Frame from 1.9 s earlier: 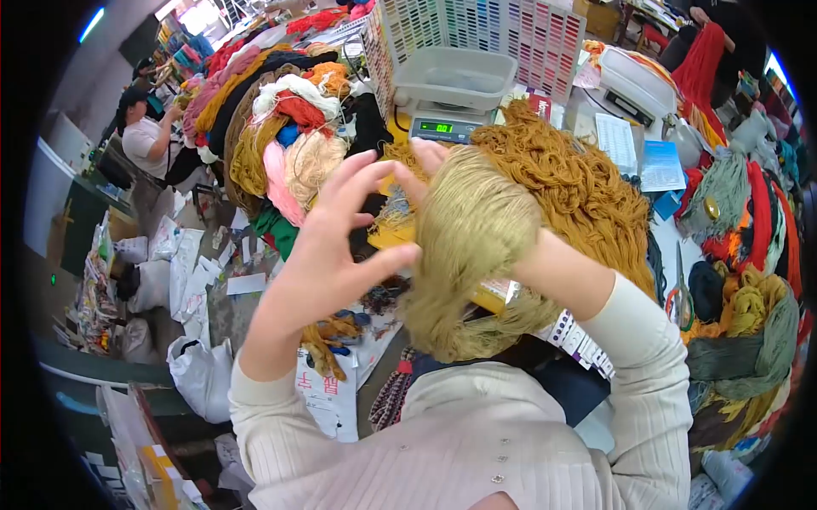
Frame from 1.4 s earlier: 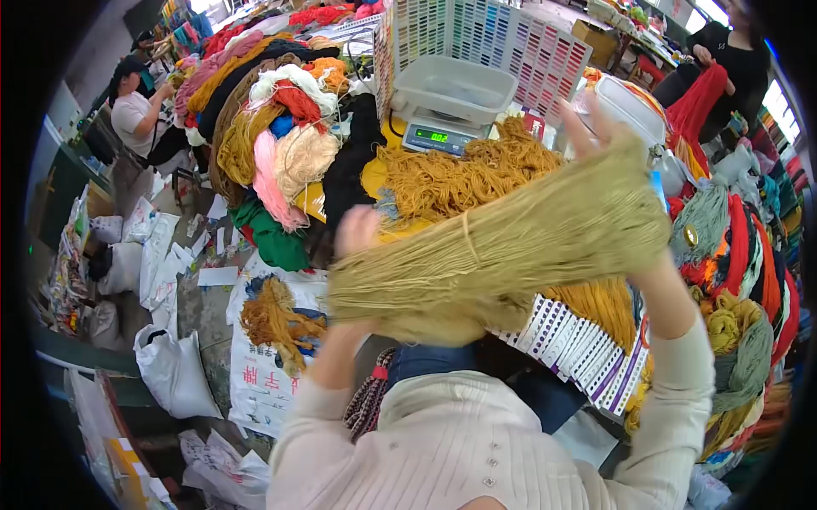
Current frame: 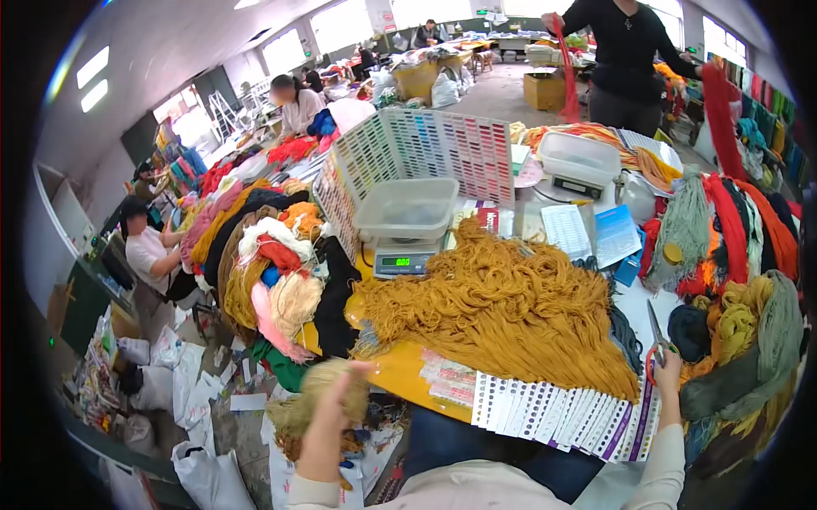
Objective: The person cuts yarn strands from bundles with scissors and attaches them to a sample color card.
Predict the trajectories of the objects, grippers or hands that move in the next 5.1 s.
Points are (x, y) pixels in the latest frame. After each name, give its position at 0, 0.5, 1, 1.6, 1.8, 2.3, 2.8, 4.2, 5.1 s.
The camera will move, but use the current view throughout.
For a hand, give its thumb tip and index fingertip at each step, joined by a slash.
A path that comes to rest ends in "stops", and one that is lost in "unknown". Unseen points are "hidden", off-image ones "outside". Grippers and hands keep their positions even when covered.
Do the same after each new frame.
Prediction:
olive-khaki yarn hank: (319, 395) (433, 430) (439, 408) (454, 391) (429, 384) (420, 384) (432, 394) (401, 395) hidden
large scissors with orange and green handles: (659, 344) (659, 345) (677, 359) (546, 416) (508, 432) (496, 442) (526, 408) (498, 441) (489, 446)
left hand: (344, 372)/(361, 365) (469, 433)/(481, 438) (432, 372)/(462, 369) (427, 353)/(479, 337) (394, 349)/(449, 333) (389, 350)/(440, 333) (402, 361)/(457, 347) (360, 363)/(420, 340) unknown
right hand: (661, 365)/(663, 354) (660, 364)/(674, 339) (675, 365)/(692, 351) (520, 445)/(529, 408) (501, 450)/(493, 433) (494, 457)/(483, 447) (518, 424)/(495, 410) (489, 455)/(477, 449) (474, 464)/(473, 449)

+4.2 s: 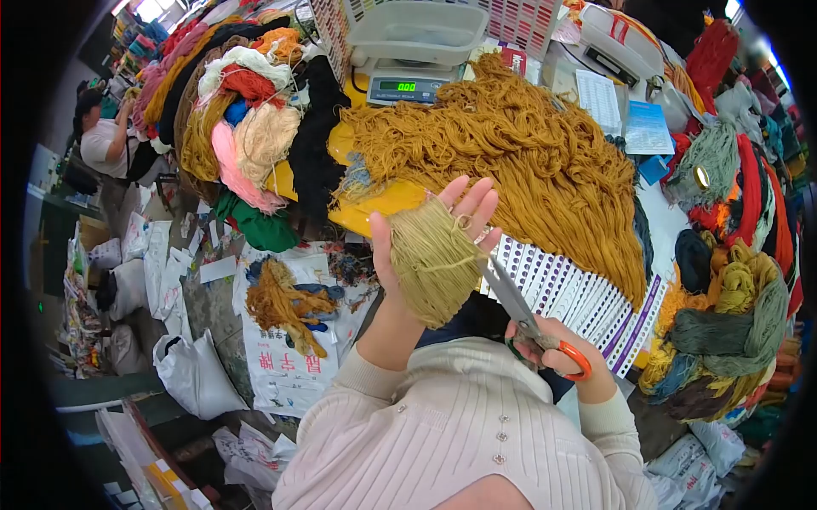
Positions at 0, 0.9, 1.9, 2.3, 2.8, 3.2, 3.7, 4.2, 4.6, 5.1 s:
olive-khaki yarn hank: (434, 261) hidden hidden (449, 285) (326, 264) (380, 276) (308, 268) (228, 293) (249, 254) (322, 233)
large scissors with orange and green handles: (531, 329) (519, 335) (516, 330) (561, 289) (474, 283) (497, 284) (512, 186) (490, 172) (410, 304) (410, 313)
right hand: (551, 359)/(514, 339) (526, 367)/(506, 338) (532, 364)/(502, 334) (497, 356)/(547, 231) (450, 339)/(443, 285) (434, 355)/(477, 224) (479, 227)/(486, 173) (456, 204)/(471, 160) (411, 350)/(396, 306) (420, 349)/(412, 317)

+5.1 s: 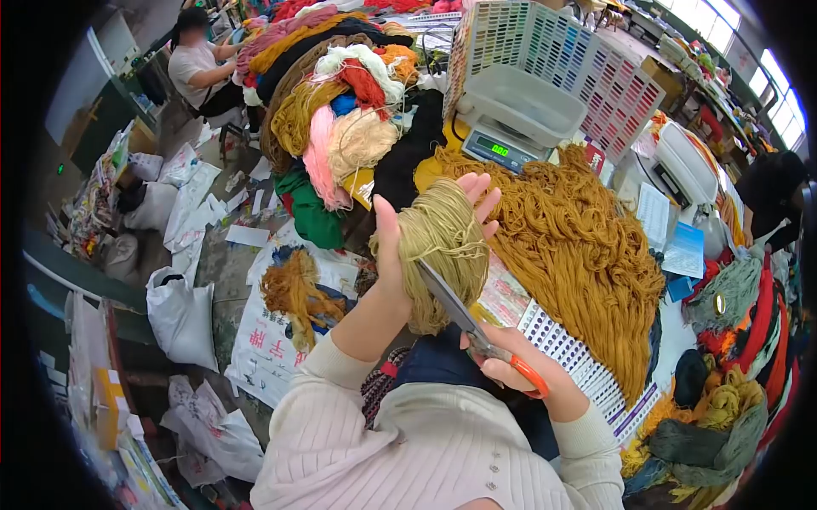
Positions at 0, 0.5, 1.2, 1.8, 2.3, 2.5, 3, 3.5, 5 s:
olive-khaki yarn hank: (442, 249) (456, 256) (474, 266) (413, 272) (318, 265) (352, 230) (412, 214) (462, 297) (469, 303)
large scissors with orange and green handles: (477, 339) (494, 340) (529, 325) (549, 278) (500, 246) (508, 289) (433, 329) (474, 340) (503, 355)
right hand: (486, 368)/(469, 346) (502, 369)/(482, 341) (544, 336)/(501, 328) (506, 312)/(521, 265) (465, 274)/(485, 230) (490, 298)/(493, 276) (445, 329)/(403, 341) (471, 350)/(455, 350) (505, 368)/(487, 386)

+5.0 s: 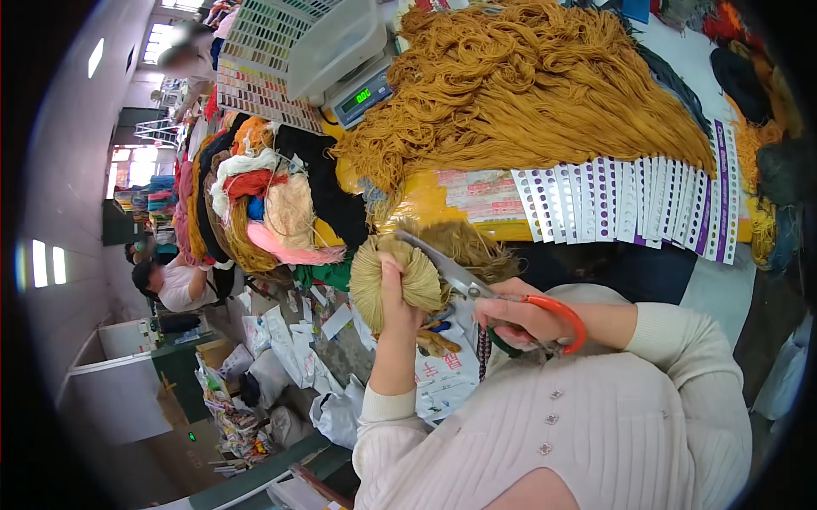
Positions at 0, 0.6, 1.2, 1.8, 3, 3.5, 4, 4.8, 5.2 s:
olive-khaki yarn hank: (408, 274) (383, 267) (438, 266) (451, 266) (514, 256) (501, 259) (511, 261) (293, 378) (215, 339)
large scissors with orange and green handles: (477, 291) (431, 283) (477, 281) (506, 276) (489, 268) (435, 268) (472, 207) (707, 104) (693, 116)
left hand: (377, 265)/(398, 235) (375, 275)/(371, 230) (412, 254)/(432, 262) (432, 251)/(448, 257) (586, 269)/(584, 261) (572, 265)/(573, 258) (566, 272)/(572, 251) (255, 458)/(250, 399) unknown
right hand: (482, 307)/(494, 327) (423, 284)/(406, 313) (464, 302)/(458, 300) (505, 285)/(510, 309) (505, 280)/(535, 244) (458, 263)/(486, 256) (470, 216)/(494, 235) (705, 100)/(705, 90) (289, 295)/(302, 295)

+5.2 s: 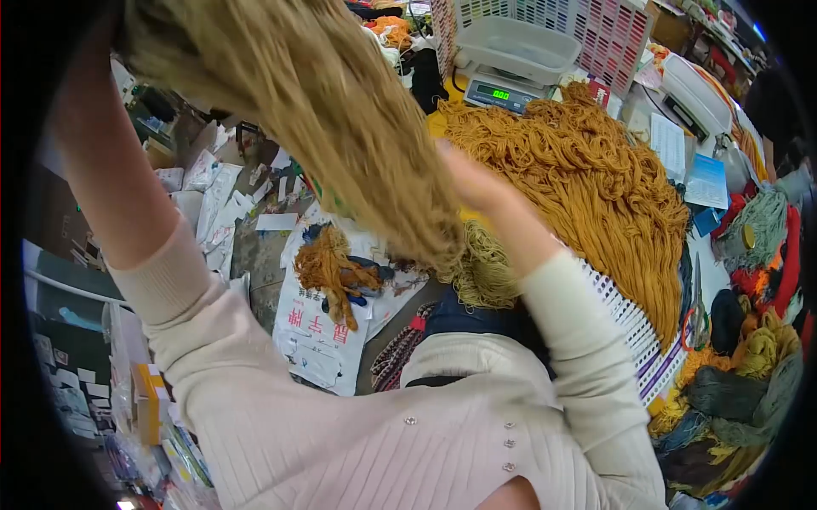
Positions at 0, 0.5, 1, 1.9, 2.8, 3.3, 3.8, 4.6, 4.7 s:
olive-khaki yarn hank: (319, 108) (437, 275) (436, 259) (420, 277) (224, 230) (211, 159) (267, 171) (260, 142) (294, 149)
right hand: (405, 152)/(392, 163) (475, 281)/(428, 288) (479, 304)/(460, 281) (376, 211)/(410, 219) (450, 232)/(484, 246) (409, 224)/(405, 209) (409, 194)/(397, 172) (458, 274)/(459, 280) (434, 275)/(429, 269)

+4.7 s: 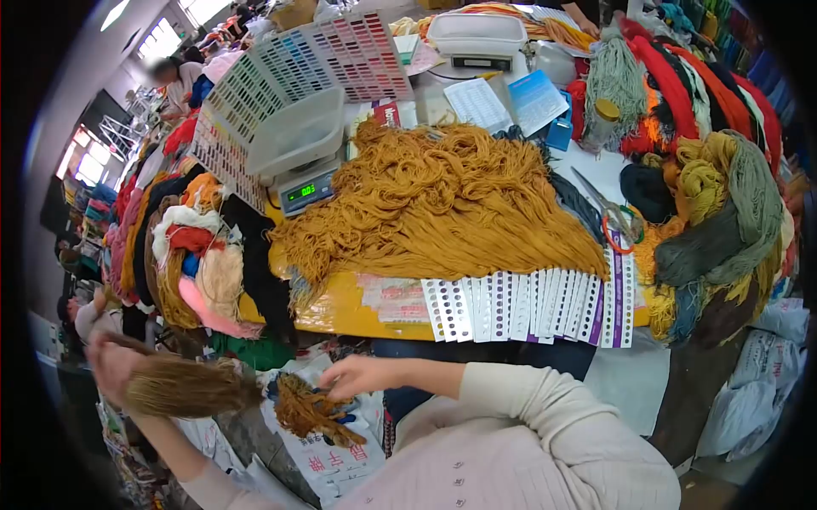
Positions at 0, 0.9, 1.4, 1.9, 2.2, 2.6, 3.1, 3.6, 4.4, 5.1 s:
olive-khaki yarn hank: (179, 385) (384, 317) (395, 309) (405, 310) (401, 310) (400, 315) (403, 316) (401, 318) stops
left hand: (97, 345)/(98, 333) (407, 311)/(435, 289) (425, 299)/(446, 287) (440, 302)/(457, 289) (443, 302)/(460, 292) (441, 307)/(459, 299) (440, 307)/(458, 296) (437, 311)/(455, 298) (424, 308)/(445, 295) (426, 301)/(449, 297)
right hand: (338, 398)/(334, 395) (435, 314)/(428, 318) (463, 298)/(451, 304) (458, 310)/(452, 311) (465, 310)/(458, 313) (466, 310)/(456, 316) (472, 299)/(457, 307) (473, 298)/(459, 309) (471, 293)/(459, 305) (460, 310)/(452, 308)

